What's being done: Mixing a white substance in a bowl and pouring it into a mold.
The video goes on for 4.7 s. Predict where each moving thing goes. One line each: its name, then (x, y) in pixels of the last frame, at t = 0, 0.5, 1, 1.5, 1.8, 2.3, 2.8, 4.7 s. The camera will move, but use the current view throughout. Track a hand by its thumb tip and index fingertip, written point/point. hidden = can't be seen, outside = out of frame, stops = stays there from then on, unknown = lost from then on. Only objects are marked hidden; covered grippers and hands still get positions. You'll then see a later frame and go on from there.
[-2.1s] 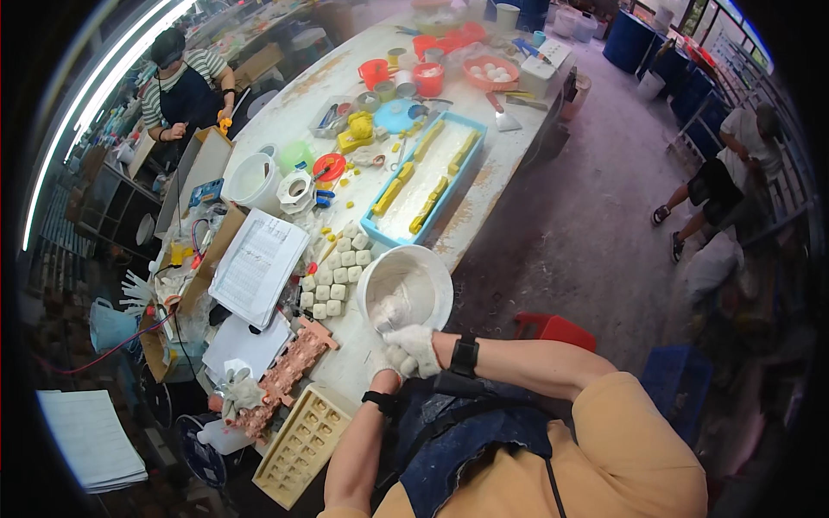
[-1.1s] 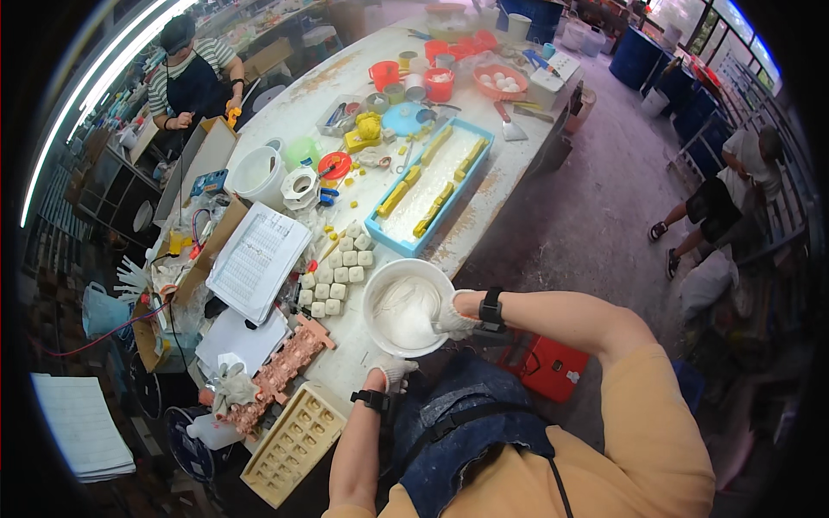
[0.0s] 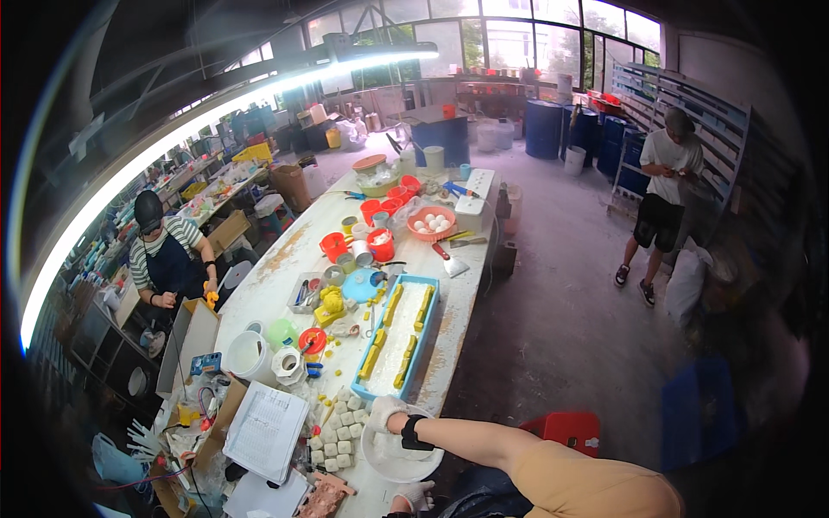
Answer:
metal mixing spatula: (414, 441) (413, 449) (404, 442) (395, 435) (395, 433) (395, 428) (401, 424) (382, 441)
left hand: (435, 481)/(430, 485) (428, 472)/(427, 480) (451, 457)/(447, 464) (445, 459)/(441, 465) (428, 471)/(428, 477) (435, 470)/(435, 475) (505, 426)/(505, 431) (416, 482)/(409, 480)
right hand: (368, 417)/(374, 413) (397, 439)/(406, 439) (376, 446)/(381, 438) (379, 421)/(383, 412) (386, 450)/(389, 445) (389, 422)/(390, 413) (415, 420)/(411, 415) (384, 437)/(394, 440)

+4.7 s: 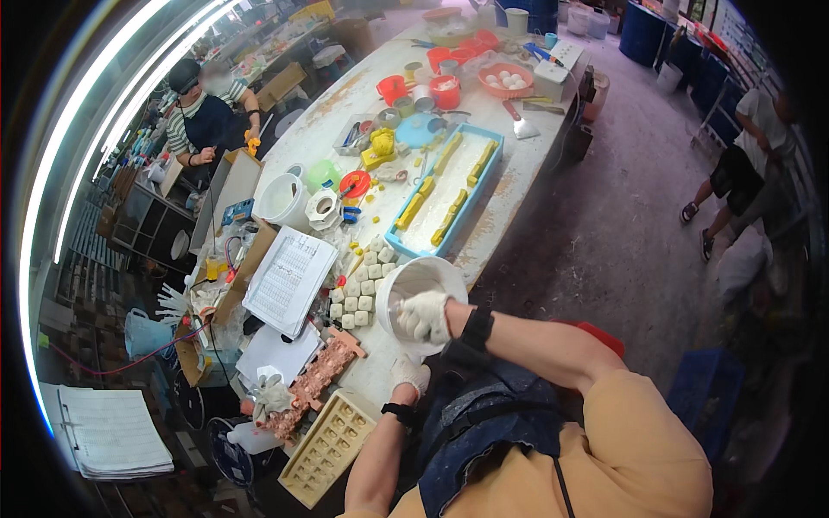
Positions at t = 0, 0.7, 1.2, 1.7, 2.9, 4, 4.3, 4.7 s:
metal mixing spatula: (398, 307) (437, 272) (417, 331) (429, 315) hidden (435, 320) (445, 316) (458, 310)
left hand: (426, 359)/(419, 354) (410, 365)/(394, 357) (448, 361)/(446, 366) (441, 350)/(443, 356) (450, 353)/(444, 365) (455, 358)/(453, 362) stops
right hand: (401, 302)/(412, 308) (464, 274)/(466, 271) (408, 303)/(412, 311) (402, 296)/(412, 285) (396, 323)/(403, 312) (418, 294)/(423, 290) (410, 287)/(412, 281) (468, 317)/(465, 312)

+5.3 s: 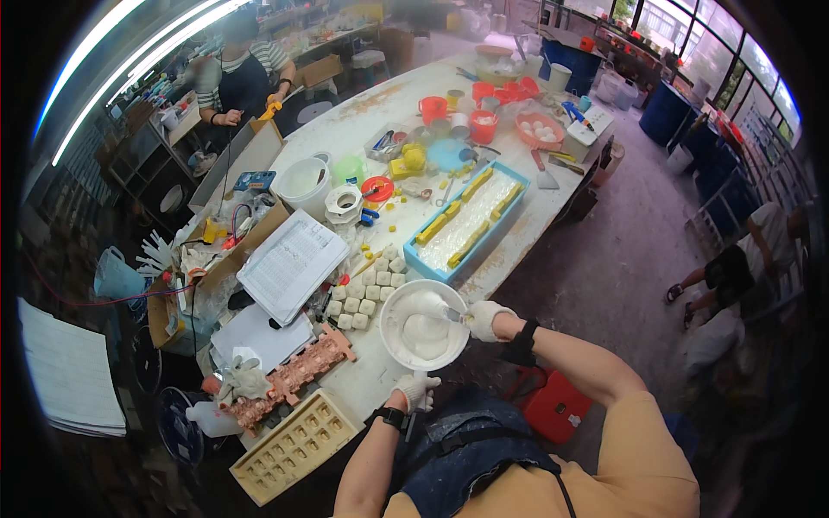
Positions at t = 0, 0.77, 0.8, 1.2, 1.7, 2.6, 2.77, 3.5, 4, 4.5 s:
metal mixing spatula: (452, 315) (437, 352) (426, 356) (423, 313) (452, 289) (453, 325) (442, 306) (427, 335) (422, 307) (447, 294)
left hand: (440, 380)/(433, 385) (400, 369)/(382, 364) (401, 371)/(384, 366) (405, 386)/(390, 378) (416, 366)/(397, 361) (443, 388)/(437, 391) (444, 387)/(437, 390) stops
right hand: (462, 321)/(466, 322) (441, 366)/(443, 373) (428, 374)/(430, 384) (441, 320)/(440, 334) (471, 293)/(474, 292) (480, 331)/(483, 331) (465, 316)/(470, 313) (428, 339)/(430, 329) (417, 301)/(425, 298) (450, 272)/(455, 278)

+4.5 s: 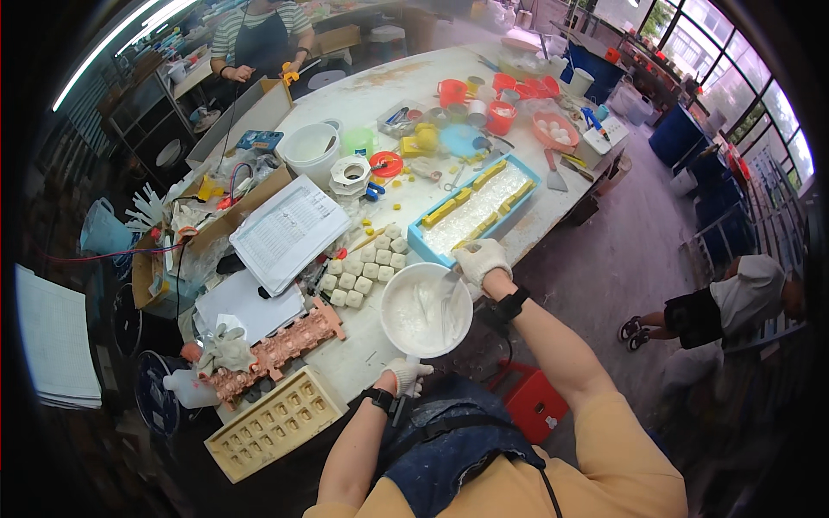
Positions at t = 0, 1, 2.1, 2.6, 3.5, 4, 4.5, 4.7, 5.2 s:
white plastic mixing bowl with handle: (426, 310) (428, 308) (426, 307) (422, 308) (410, 299) (409, 306) (418, 312) stops
metal mixing spatula: (449, 281) (431, 306) hidden (398, 307) (446, 274) (403, 339) (435, 296) (414, 285) (442, 336)
left hand: (433, 369)/(424, 374) (435, 366)/(427, 370) (436, 364)/(427, 369) (432, 369)/(425, 372) (383, 349)/(365, 339) (403, 360)/(385, 353) (403, 372)/(391, 363) (403, 366)/(387, 362) (408, 372)/(396, 372)
right hand: (455, 258)/(459, 266) (435, 282)/(440, 282) (444, 287)/(445, 284) (403, 313)/(402, 313) (477, 289)/(473, 282) (396, 358)/(406, 366) (459, 320)/(462, 326) (441, 293)/(441, 291) (460, 358)/(464, 364)

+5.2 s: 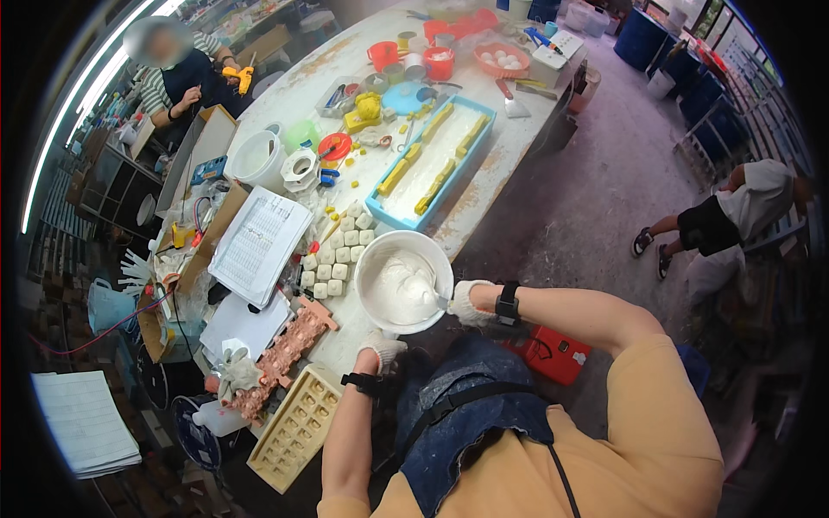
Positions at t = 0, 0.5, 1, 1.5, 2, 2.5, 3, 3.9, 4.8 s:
white plastic mixing bowl with handle: (404, 281) (404, 284) (403, 284) (407, 281) (407, 282) (390, 280) (377, 286) (414, 273) (400, 276)
metal mixing spatula: (434, 299) (407, 272) (406, 260) (411, 267) (418, 276) hidden hidden (406, 253) (442, 273)
left hand: (407, 345)/(396, 348) (425, 342)/(416, 348) (427, 343)/(421, 347) (431, 342)/(424, 346) (429, 338)/(421, 342) (411, 328)/(409, 328) (402, 334)/(398, 340) (437, 333)/(430, 338) (382, 330)/(365, 322)
right hand: (457, 317)/(465, 322) (414, 274)/(417, 282) (411, 256)/(419, 249) (363, 269)/(374, 263) (404, 249)/(411, 249) (381, 297)/(379, 278) (356, 232)/(363, 221) (412, 252)/(416, 256) (455, 293)/(462, 295)

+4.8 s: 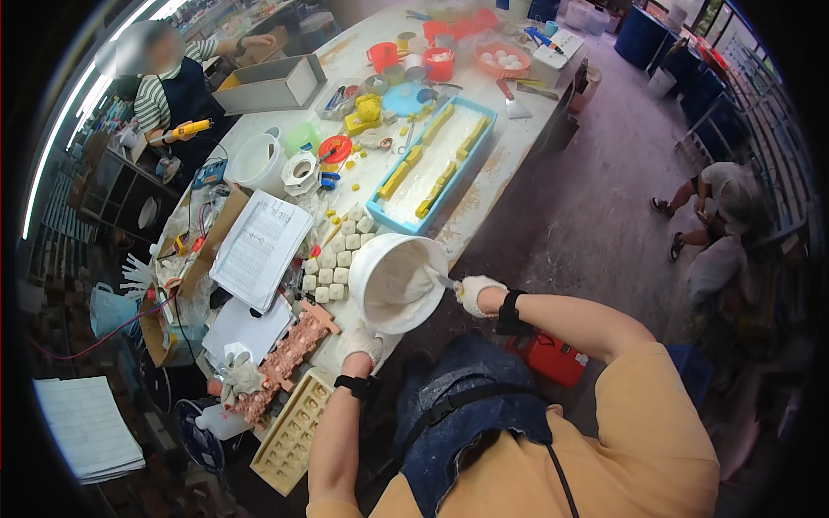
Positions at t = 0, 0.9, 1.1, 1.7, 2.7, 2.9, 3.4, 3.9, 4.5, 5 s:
white plastic mixing bowl with handle: (398, 282) (403, 291) (403, 289) (400, 281) (408, 287) (406, 290) (410, 286) (384, 297) (392, 300) (406, 295)
metal mixing spatula: (439, 278) (406, 280) (385, 256) (394, 317) (394, 249) (401, 259) (423, 287) hidden hidden hidden
left hand: (382, 337)/(365, 329) (407, 353)/(396, 353) (397, 343)/(382, 336) (416, 341)/(407, 346) (427, 347)/(422, 354) (425, 348)/(419, 357) (424, 345)/(419, 356) (396, 349)/(392, 357) (406, 351)/(399, 357) (416, 353)/(409, 365)
right hand: (453, 298)/(460, 300) (431, 286)/(439, 286) (417, 250)/(415, 244) (392, 325)/(405, 329) (379, 233)/(396, 231) (355, 261)/(371, 256) (405, 268)/(416, 269) (370, 315)/(368, 302) (365, 262)/(363, 258) (439, 316)/(435, 312)

